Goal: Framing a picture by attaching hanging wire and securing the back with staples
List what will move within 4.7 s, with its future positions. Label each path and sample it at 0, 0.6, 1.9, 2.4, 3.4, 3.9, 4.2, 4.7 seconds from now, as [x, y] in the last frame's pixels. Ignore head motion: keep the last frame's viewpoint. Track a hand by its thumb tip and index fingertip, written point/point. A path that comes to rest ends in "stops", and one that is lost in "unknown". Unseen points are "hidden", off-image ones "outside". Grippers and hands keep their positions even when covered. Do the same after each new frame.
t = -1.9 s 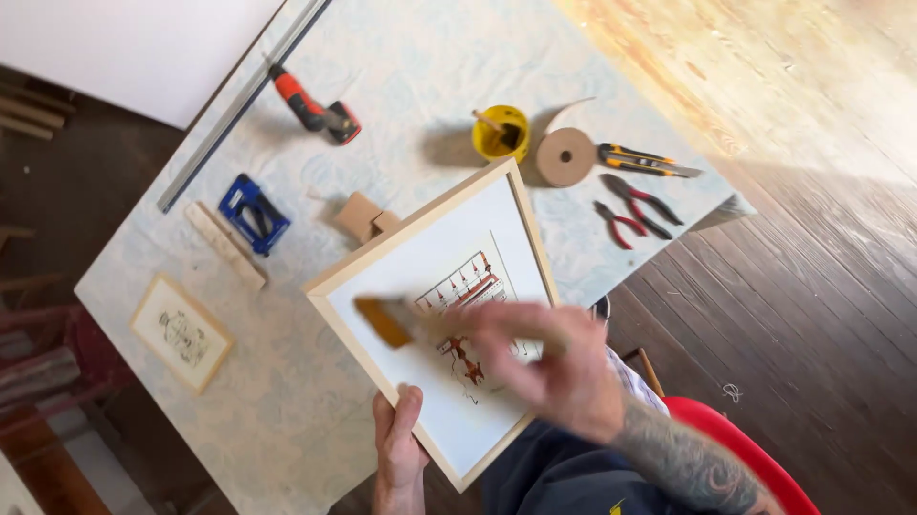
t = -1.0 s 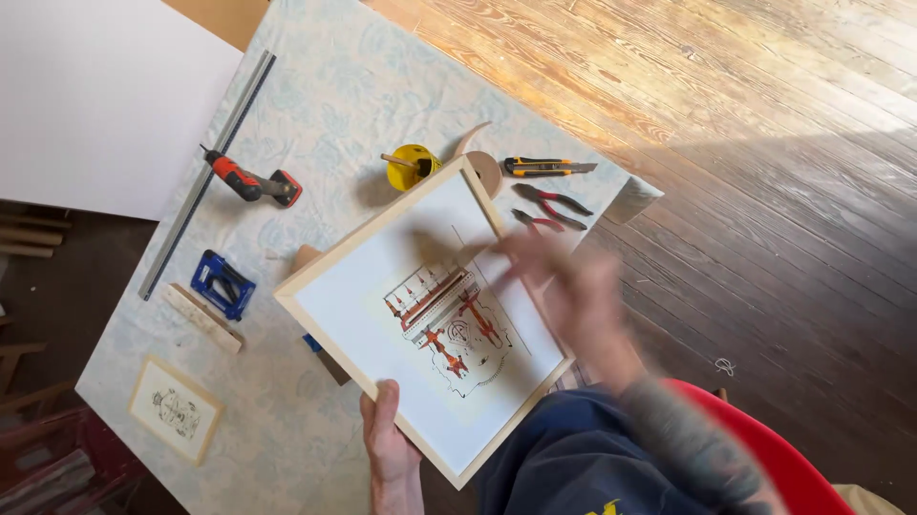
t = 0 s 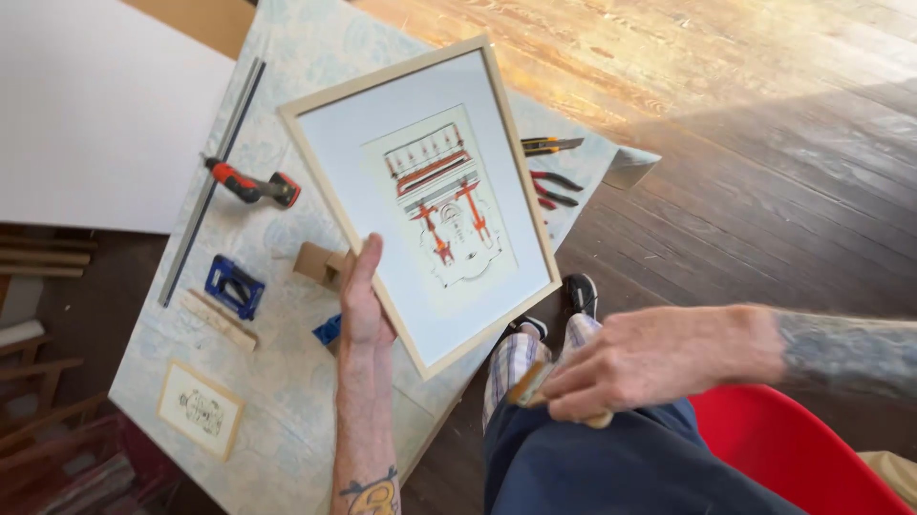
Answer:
wooden picture frame with red and black drawing: [427, 205] [458, 205] [412, 202] [406, 197] [416, 217] [430, 238] [440, 255] [486, 393]
flat wooden-handled brush: [552, 391] [467, 150] [555, 333] [496, 456] [405, 251] [690, 154] [589, 230] [501, 266]
left hand: [373, 238]/[394, 215] [375, 230]/[391, 216] [319, 227]/[371, 201] [320, 224]/[363, 194] [350, 284]/[378, 242] [355, 305]/[380, 251] [351, 307]/[377, 258] [432, 450]/[451, 411]
right hand: [572, 372]/[547, 368] [528, 198]/[488, 175] [625, 323]/[578, 335] [528, 482]/[506, 463] [496, 263]/[469, 250] [737, 86]/[697, 108] [541, 199]/[529, 218] [468, 285]/[465, 303]

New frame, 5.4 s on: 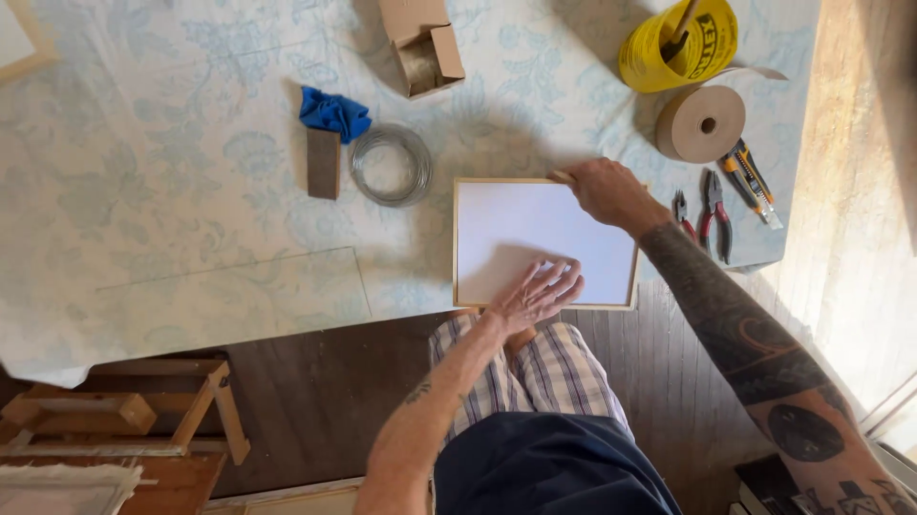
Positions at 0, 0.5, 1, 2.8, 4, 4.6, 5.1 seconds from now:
wooden picture frame with red and black drawing: [545, 243] [537, 216] stops
flat wooden-handled brush: [587, 183] [601, 161] [483, 153] outside hidden hidden hidden
coil of silver wire: [390, 164] [390, 164] [400, 174] [187, 153] stops
blue and black staple gun: outside outside outside hidden [502, 199] [494, 197] [492, 196]
long wooden block: outside outside outside outside [438, 181] stops
left hand: [543, 287]/[575, 275] [555, 270]/[575, 246] [389, 191]/[367, 198] outside [469, 207]/[438, 191] stops
right hand: [565, 182]/[558, 187] [559, 159]/[542, 160] [477, 89]/[461, 107] unknown

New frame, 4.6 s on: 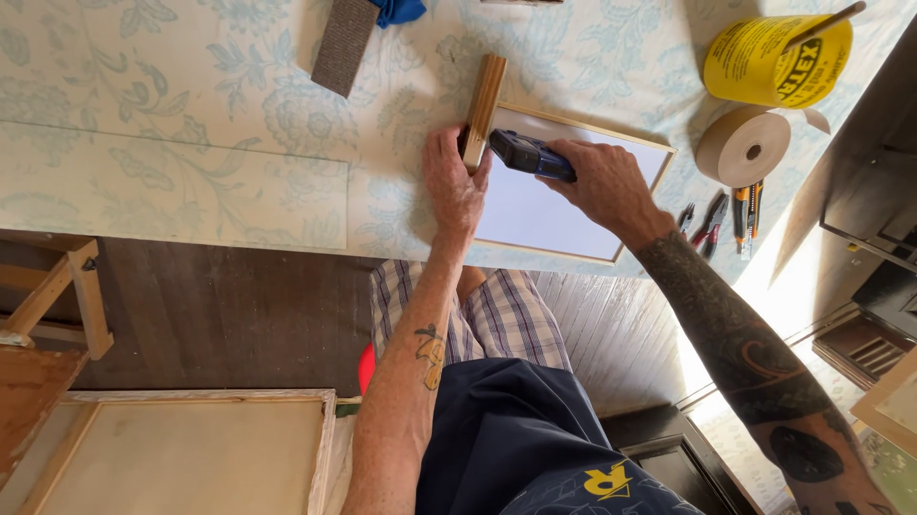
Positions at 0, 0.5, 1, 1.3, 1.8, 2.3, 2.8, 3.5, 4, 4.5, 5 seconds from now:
blue and black staple gun: [534, 156] [536, 156] [535, 159] [537, 156] [535, 159] [533, 157] [533, 160] [509, 227] stops
long wooden block: [483, 114] [484, 112] [485, 116] [488, 114] [486, 115] [485, 113] [488, 116] [474, 150] [474, 157] stops
left hand: [493, 152]/[463, 125] [492, 152]/[463, 125] [492, 152]/[464, 126] [494, 149]/[464, 125] [491, 153]/[463, 126] [490, 153]/[462, 127] [491, 154]/[465, 130] [474, 220]/[447, 182] stops
right hand: [551, 182]/[545, 152] [550, 183]/[552, 161] [548, 185]/[552, 164] [551, 184]/[554, 165] [550, 186]/[559, 169] [550, 184]/[558, 169] [550, 187]/[565, 177] [523, 254]/[527, 235] stops

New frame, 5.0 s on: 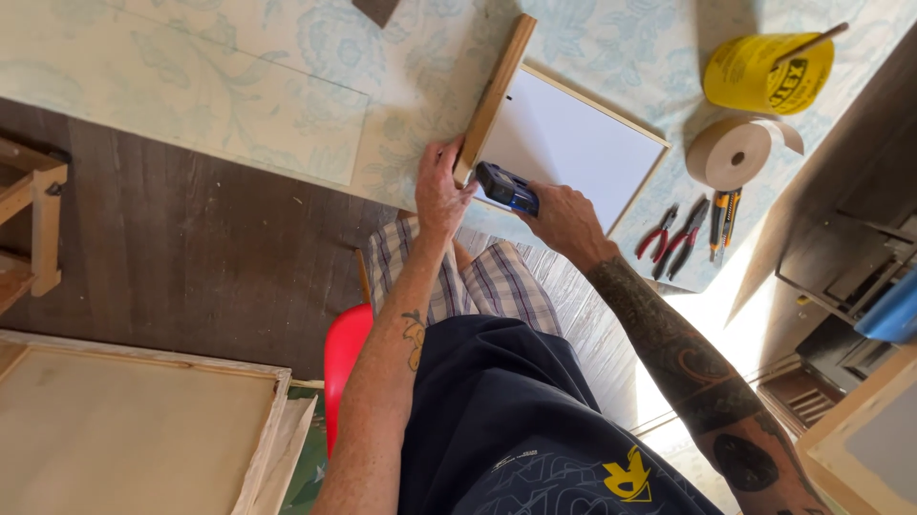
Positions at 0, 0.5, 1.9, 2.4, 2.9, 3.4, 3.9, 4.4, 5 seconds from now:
wooden picture frame with red and black drawing: [559, 154] [559, 154] [559, 154] [519, 179] [527, 159] [539, 150] stops
blue and black staple gun: [509, 189] [508, 190] [710, 48] [710, 48] [710, 48] [693, 21] [540, 114] [531, 115] [546, 119]
long wooden block: [496, 99] [498, 95] [495, 259] [469, 184] [588, 158] [439, 80] [460, 75] [462, 73] [438, 94]
left hand: [478, 180]/[462, 138] [476, 185]/[462, 137] [536, 259]/[507, 244] [515, 207]/[491, 192] [537, 169]/[551, 136] [450, 128]/[425, 110] [471, 120]/[439, 90] [471, 115]/[443, 77] [465, 111]/[441, 70]
right hand: [520, 215]/[526, 202] [519, 216]/[534, 212] [625, 124]/[647, 100] [541, 222]/[567, 207] [480, 220]/[480, 211] [676, 45]/[716, 4] [543, 139]/[540, 100] [522, 132]/[520, 94] [521, 111]/[517, 105]

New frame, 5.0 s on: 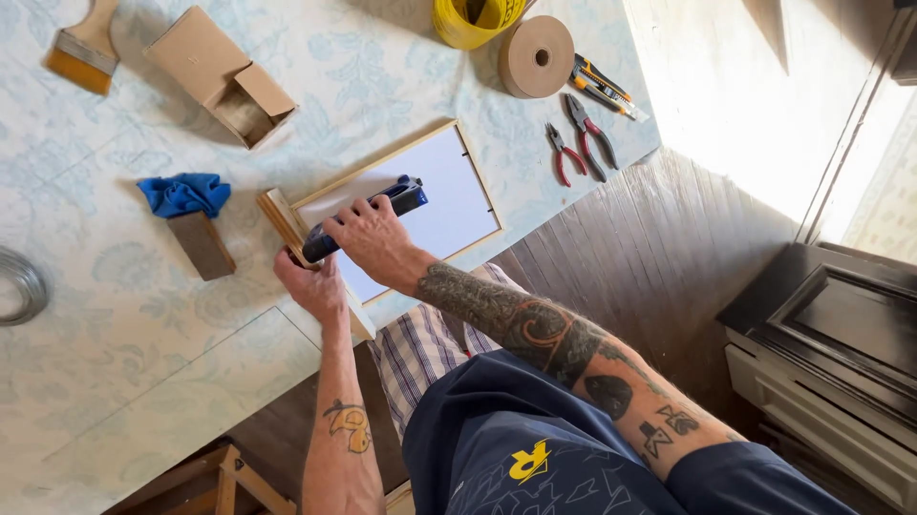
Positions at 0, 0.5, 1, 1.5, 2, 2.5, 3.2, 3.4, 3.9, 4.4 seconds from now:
blue and black staple gun: [365, 217] [367, 217] [344, 233] [336, 238] [341, 231] [342, 226] [351, 225] [390, 250] [382, 285] [400, 271]
long wooden block: [308, 255] [301, 227] [310, 228] [308, 229] [310, 230] [308, 225] [310, 229] [302, 238] [312, 244] [308, 245]
left hand: [335, 242]/[293, 240] [339, 246]/[297, 247] [341, 233]/[305, 243] [342, 239]/[302, 244] [341, 237]/[303, 246] [342, 239]/[308, 248] [332, 239]/[302, 246] [346, 274]/[299, 268] [369, 297]/[315, 285] [367, 290]/[322, 280]
right hand: [344, 233]/[337, 234] [368, 238]/[336, 224] [354, 247]/[320, 235] [351, 249]/[332, 228] [359, 248]/[358, 227] [361, 244]/[366, 224] [371, 236]/[376, 217] [413, 262]/[410, 246] [403, 293]/[398, 278] [401, 275]/[398, 283]

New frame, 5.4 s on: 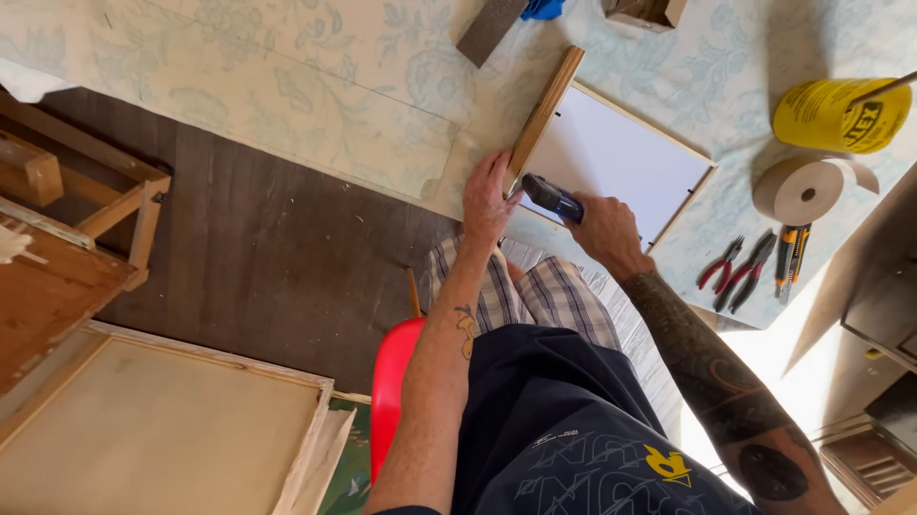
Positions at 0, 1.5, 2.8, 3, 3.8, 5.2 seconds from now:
wooden picture frame with red and black drawing: [609, 172] [609, 172] [609, 172] [609, 172] [617, 181] [612, 151]
blue and black staple gun: [555, 199] [552, 197] [751, 75] [748, 73] [766, 85] [625, 125]
long wooden block: [545, 117] [544, 115] [533, 122] [532, 121] [554, 231] [569, 86]
left hand: [522, 191]/[510, 149] [522, 194]/[511, 149] [521, 175]/[501, 154] [522, 170]/[501, 168] [593, 249]/[566, 243] [578, 126]/[554, 85]
right hand: [566, 222]/[570, 209] [563, 222]/[569, 208] [725, 86]/[747, 95] [738, 81]/[751, 79] [650, 170]/[677, 153] [637, 140]/[640, 102]

